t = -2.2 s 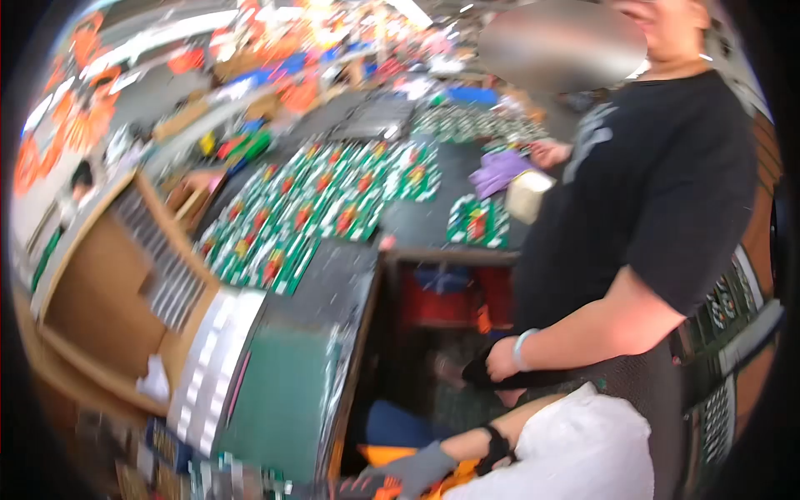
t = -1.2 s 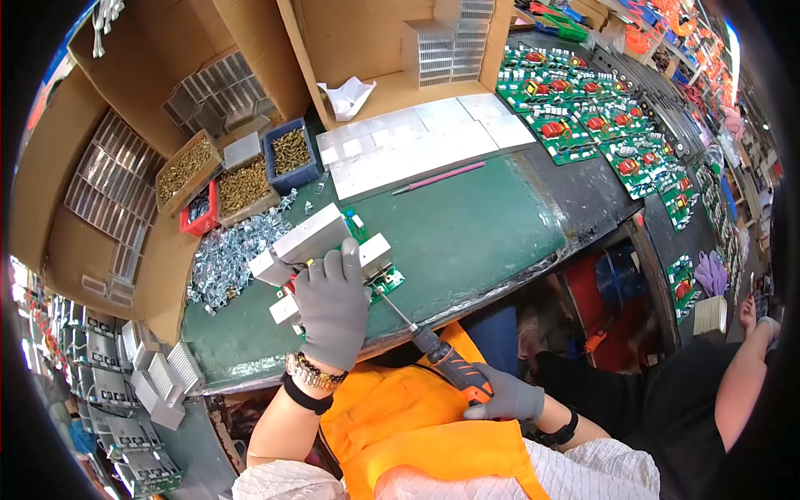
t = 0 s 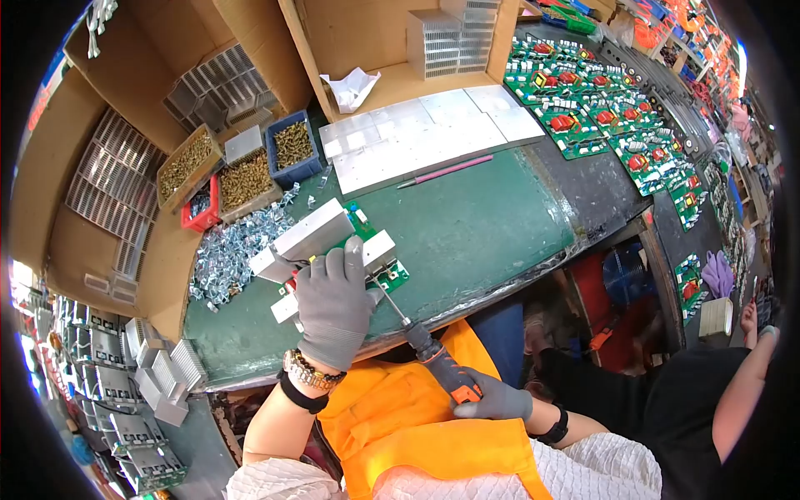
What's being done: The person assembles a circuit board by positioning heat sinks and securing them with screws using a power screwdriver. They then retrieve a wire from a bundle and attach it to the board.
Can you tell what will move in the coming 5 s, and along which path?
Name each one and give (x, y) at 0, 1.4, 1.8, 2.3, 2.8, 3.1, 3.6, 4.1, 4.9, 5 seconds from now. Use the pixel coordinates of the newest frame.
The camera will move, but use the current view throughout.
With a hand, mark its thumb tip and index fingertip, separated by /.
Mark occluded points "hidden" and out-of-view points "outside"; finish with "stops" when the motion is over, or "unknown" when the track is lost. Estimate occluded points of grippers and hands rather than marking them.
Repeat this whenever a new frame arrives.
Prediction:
orange and black power screwdriver: (442, 364) (458, 362) (454, 358) (463, 365) (457, 359) (450, 375) (428, 380) (421, 379) (415, 385) (415, 382)
left hand: (372, 295)/(352, 240) (386, 286)/(364, 236) (386, 289)/(364, 237) (330, 281)/(322, 237) (323, 300)/(319, 251) (325, 299)/(314, 247) (332, 303)/(315, 246) (337, 306)/(317, 247) (327, 299)/(316, 250) (323, 289)/(317, 249)
right hand: (453, 413)/(444, 379) (474, 410)/(450, 385) (468, 406)/(451, 380) (476, 418)/(460, 385) (462, 414)/(459, 382) (453, 424)/(455, 385) (433, 433)/(439, 384) (429, 430)/(429, 390) (424, 414)/(425, 402) (425, 419)/(426, 400)

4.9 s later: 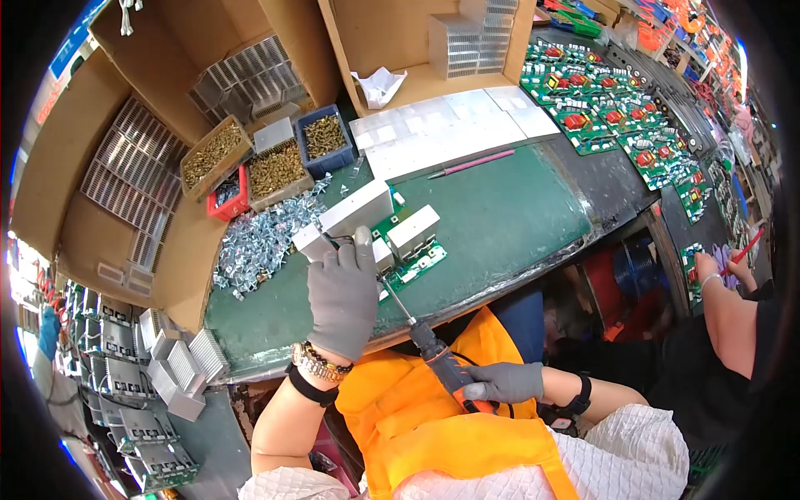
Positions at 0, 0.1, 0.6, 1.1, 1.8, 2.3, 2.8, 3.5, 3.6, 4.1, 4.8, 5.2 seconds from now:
green circuit board with aluminum heat sinks: (375, 237) (375, 236) (376, 235) (377, 235) (376, 235) (376, 238) (377, 238) (392, 244) (395, 247) (339, 303) (354, 271) (354, 271)
orange and black power screwdriver: (448, 367) (447, 366) (442, 369) (442, 367) (444, 369) (444, 368) (440, 365) (475, 342) (486, 337) (495, 284) (481, 223) (485, 244)
left hand: (363, 282)/(357, 231) (362, 271)/(358, 230) (371, 287)/(360, 231) (373, 285)/(360, 230) (371, 287)/(359, 233) (371, 286)/(360, 233) (371, 288)/(359, 233) (394, 262)/(390, 235) (393, 255)/(390, 234) (291, 308)/(312, 286) (330, 382)/(335, 370) (309, 378)/(312, 364)
right hand: (460, 394)/(456, 386) (459, 400)/(456, 385) (450, 416)/(446, 385) (454, 415)/(451, 382) (464, 406)/(461, 404) (452, 422)/(454, 388) (452, 420)/(449, 395) (509, 383)/(495, 358) (518, 378)/(501, 357) (529, 320)/(528, 292) (513, 257)/(509, 224) (493, 255)/(491, 219)

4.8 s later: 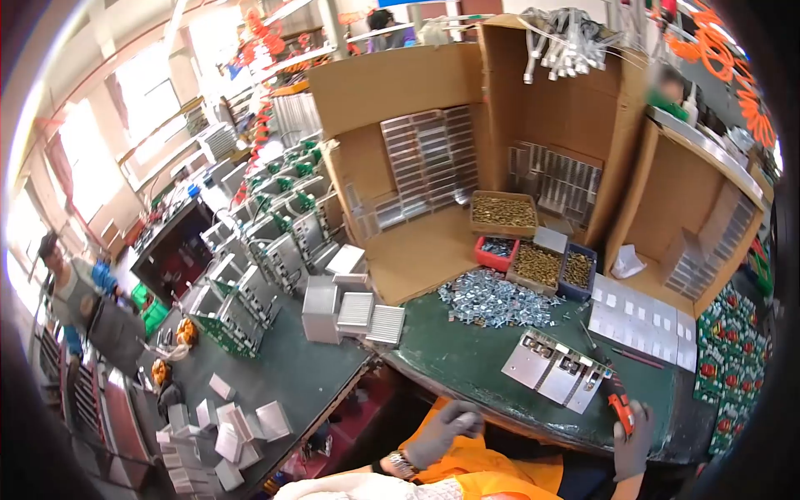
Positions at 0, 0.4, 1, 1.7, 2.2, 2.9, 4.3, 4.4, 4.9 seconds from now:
black and white wire pair: hidden hidden hidden (572, 39) outside (637, 358) (683, 474) (683, 476) (677, 471)
left hand: (472, 416)/(478, 413) (477, 404)/(483, 399) (509, 385)/(518, 347) (518, 380)/(518, 338) (502, 382)/(500, 346) (642, 353)/(655, 358) (680, 479)/(667, 490) (678, 481)/(664, 494) (685, 464)/(672, 469)
right hand: (619, 428)/(634, 407) (621, 415)/(634, 396) (691, 324)/(693, 316) (568, 56)/(574, 45) outside (599, 435)/(616, 432) (692, 473)/(696, 460) (692, 473)/(698, 459) (692, 464)/(684, 463)

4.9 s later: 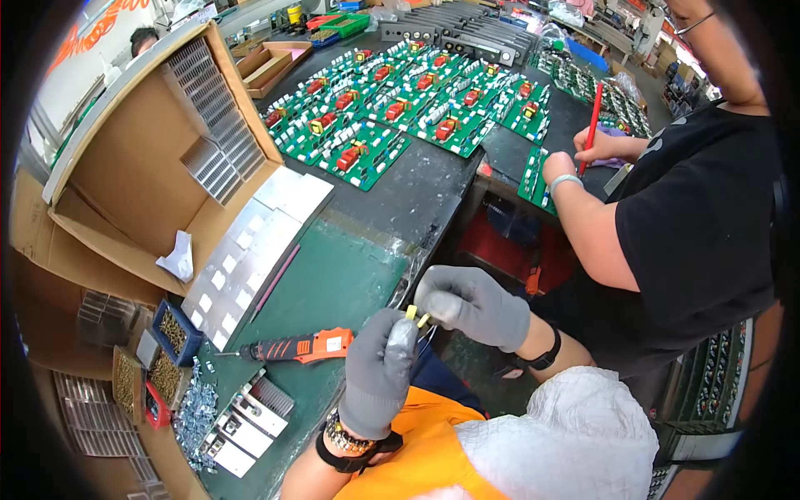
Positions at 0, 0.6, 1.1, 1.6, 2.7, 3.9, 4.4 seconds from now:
black and white wire pair: (419, 332) (405, 370) (403, 346) (427, 350) (470, 288) (500, 237) (501, 240)
left hand: (411, 325)/(414, 330) (404, 332)/(422, 343) (412, 346)/(423, 348) (415, 349)/(421, 343) (473, 260)/(475, 268) (505, 200)/(506, 207) (504, 200)/(507, 209)
right hand: (426, 299)/(418, 305) (413, 321)/(420, 326) (407, 333)/(410, 327) (426, 321)/(429, 315) (484, 242)/(484, 253) (517, 262)/(505, 264) (514, 264)/(501, 265)

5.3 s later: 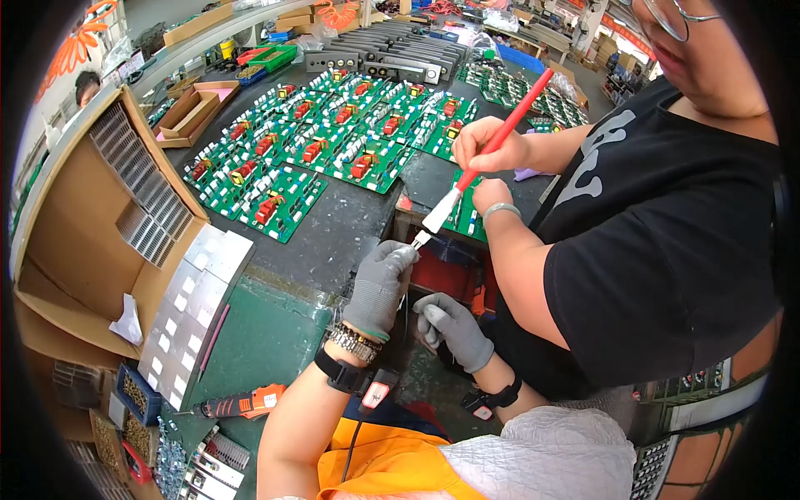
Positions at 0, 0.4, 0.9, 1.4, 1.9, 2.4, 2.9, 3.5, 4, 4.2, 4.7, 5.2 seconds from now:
green circuit board with aluminum heat sinks: (215, 466) (215, 466) (215, 466) (215, 466) (215, 466) (215, 466) (215, 466) (215, 466) (215, 466) (213, 472) (206, 489) (214, 469)
orange and black power screwdriver: (244, 404) (244, 404) (244, 404) (251, 394) (269, 401) (291, 419) (294, 387) (282, 381) (264, 432) (257, 454) (264, 423) (223, 443)
black and white wire pair: (406, 297) (408, 300) (264, 469) hidden outside (156, 496) stops
left hand: (408, 249)/(414, 257) (407, 254)/(414, 261) (213, 442)/(224, 445) unknown
right hand: (430, 309)/(418, 310) (431, 311)/(419, 311) (364, 352)/(353, 351) (257, 421)/(238, 400) (251, 421)/(239, 440) (261, 450)/(243, 459) (234, 489)/(213, 453) (241, 493)/(221, 467) unknown

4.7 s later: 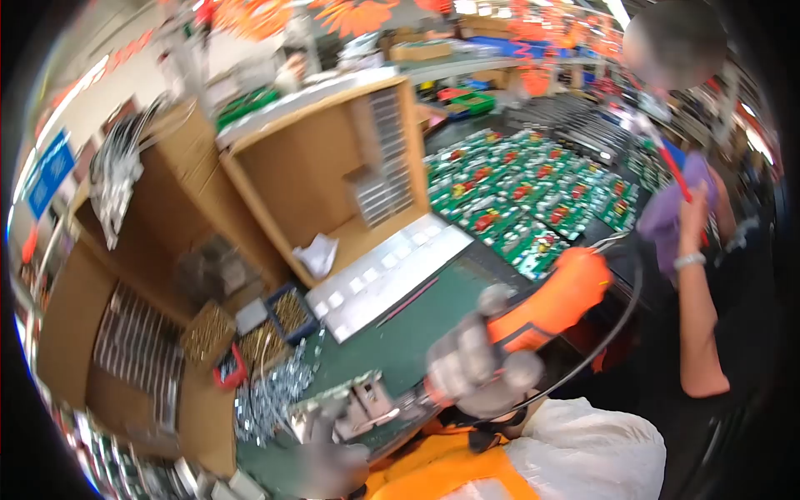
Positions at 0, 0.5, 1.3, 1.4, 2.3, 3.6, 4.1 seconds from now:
orange and black power screwdriver: (531, 321) (416, 369) (383, 377) (383, 375) (389, 375) (342, 365) (264, 380)
black and white wire pair: (262, 394) (262, 394) (262, 394) (262, 394) (262, 394) (262, 394) (270, 421)
small brass screw: hidden (352, 405) (346, 404) (349, 407) (289, 428) (318, 406) (309, 418)
left hand: (362, 433)/(340, 415) (355, 431)/(300, 400) (232, 365)/(233, 364) (230, 364)/(231, 362) (307, 434)/(305, 431) (257, 351)/(255, 352) (235, 373)/(234, 373)
right hand: (516, 371)/(491, 295) (512, 339)/(488, 262) (483, 346)/(465, 274) (487, 341)/(465, 273) (478, 389)/(413, 263) (462, 339)/(441, 273) (450, 376)/(413, 300)

